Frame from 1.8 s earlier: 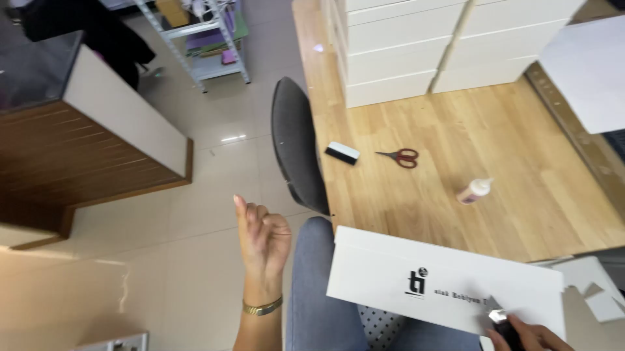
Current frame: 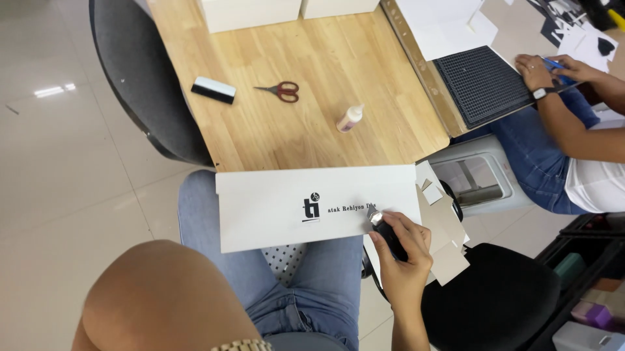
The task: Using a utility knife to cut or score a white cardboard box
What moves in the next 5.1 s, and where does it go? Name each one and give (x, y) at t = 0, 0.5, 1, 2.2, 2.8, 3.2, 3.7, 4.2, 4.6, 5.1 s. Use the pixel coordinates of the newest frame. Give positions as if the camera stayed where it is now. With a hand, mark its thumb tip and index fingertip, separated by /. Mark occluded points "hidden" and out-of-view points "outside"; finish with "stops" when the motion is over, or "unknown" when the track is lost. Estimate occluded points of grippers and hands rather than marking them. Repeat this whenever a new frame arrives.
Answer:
blue and black utility knife: (391, 237) (392, 237) (393, 234) (422, 230) (419, 229) (419, 231) (421, 234) stops
right hand: (372, 234)/(381, 216) (375, 233)/(386, 216) (378, 233)/(388, 218) (394, 230)/(396, 219) (393, 230)/(396, 220) (392, 232)/(396, 220) stops

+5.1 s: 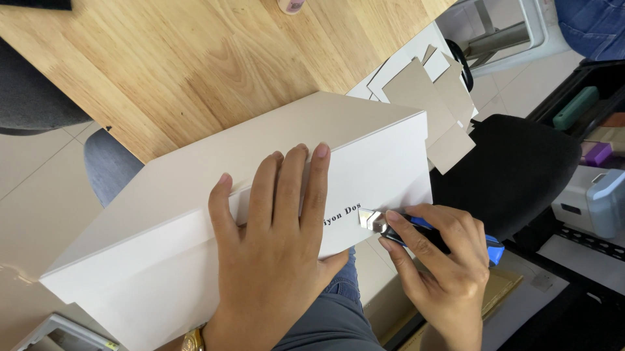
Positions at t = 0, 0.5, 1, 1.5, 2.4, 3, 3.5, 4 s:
white cardboard box with black lettering: (249, 213) (251, 211) (251, 212) (254, 210) (267, 208) stops
left hand: (333, 218)/(318, 148) (331, 216)/(319, 148) (336, 215)/(322, 150) (336, 219)/(321, 149) (337, 225)/(324, 153) (334, 227)/(323, 151) (341, 232)/(323, 151) (335, 230)/(323, 152)

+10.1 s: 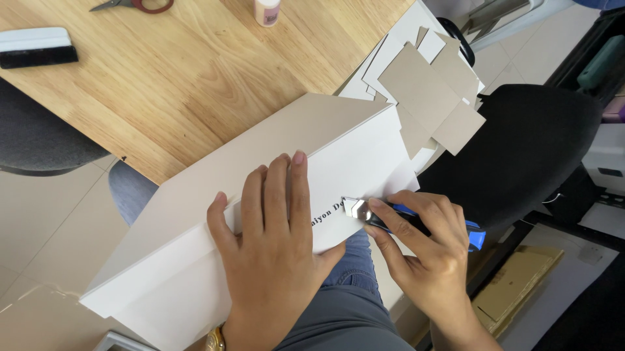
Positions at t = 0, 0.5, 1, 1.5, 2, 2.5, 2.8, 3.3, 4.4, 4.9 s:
white cardboard box with black lettering: (251, 218) (249, 219) (250, 220) (249, 220) (249, 221) (245, 224) (241, 217) (241, 218) (245, 262) (245, 262)
blue and black utility knife: (413, 222) (416, 225) (416, 227) (415, 227) (414, 228) (423, 224) (433, 226) (454, 249) (427, 333) (425, 323)
left hand: (322, 226)/(295, 157) (324, 232)/(292, 156) (326, 229)/(294, 158) (329, 215)/(295, 157) (334, 215)/(294, 157) (364, 235)/(303, 160) (322, 186)/(315, 186) (316, 180)/(316, 194) (318, 331)/(312, 347) (310, 323)/(311, 342)
right hand: (370, 221)/(373, 204) (369, 227)/(373, 209) (368, 227)/(371, 209) (369, 226)/(374, 205) (369, 224)/(375, 208) (385, 218)/(394, 200) (398, 222)/(405, 204) (406, 243)/(420, 225) (354, 318)/(372, 320) (353, 309)/(371, 310)

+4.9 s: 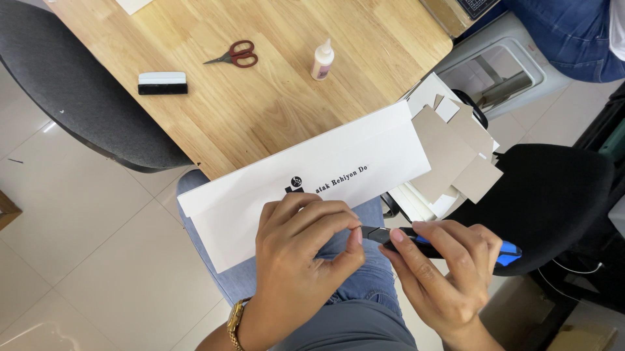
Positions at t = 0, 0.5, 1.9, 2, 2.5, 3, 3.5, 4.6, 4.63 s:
blue and black utility knife: (437, 244) (435, 241) (419, 227) stops
left hand: (353, 224)/(354, 232) (326, 213)/(331, 219) (66, 279)/(116, 272) (104, 264)/(62, 249) (97, 273)/(101, 264) (93, 285)/(114, 282) (100, 289)/(111, 291) outside/(8, 240) outside/(18, 241)
right hand: (382, 242)/(396, 231) (381, 241)/(396, 230) (387, 222)/(397, 212) stops

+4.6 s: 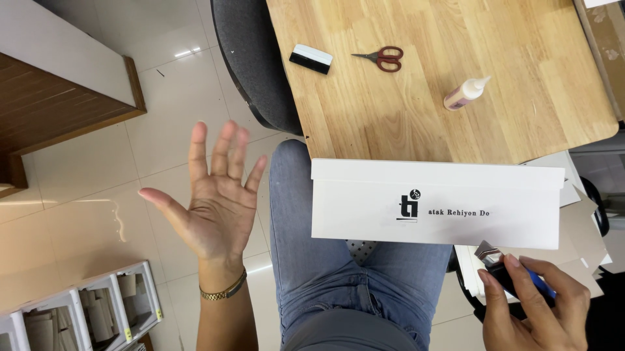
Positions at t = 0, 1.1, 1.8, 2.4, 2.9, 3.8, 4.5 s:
white cardboard box with black lettering: (436, 203) (411, 201) (392, 200) stops
blue and black utility knife: (523, 282) (576, 263) (551, 264) (547, 263) stops
left hand: (145, 193)/(201, 127) (490, 269)/(494, 165) (446, 248)/(471, 171) (443, 248)/(470, 169) (437, 250)/(470, 170) stops
right hand: (484, 264)/(508, 259) (523, 251)/(523, 237) (499, 258)/(502, 241) stops

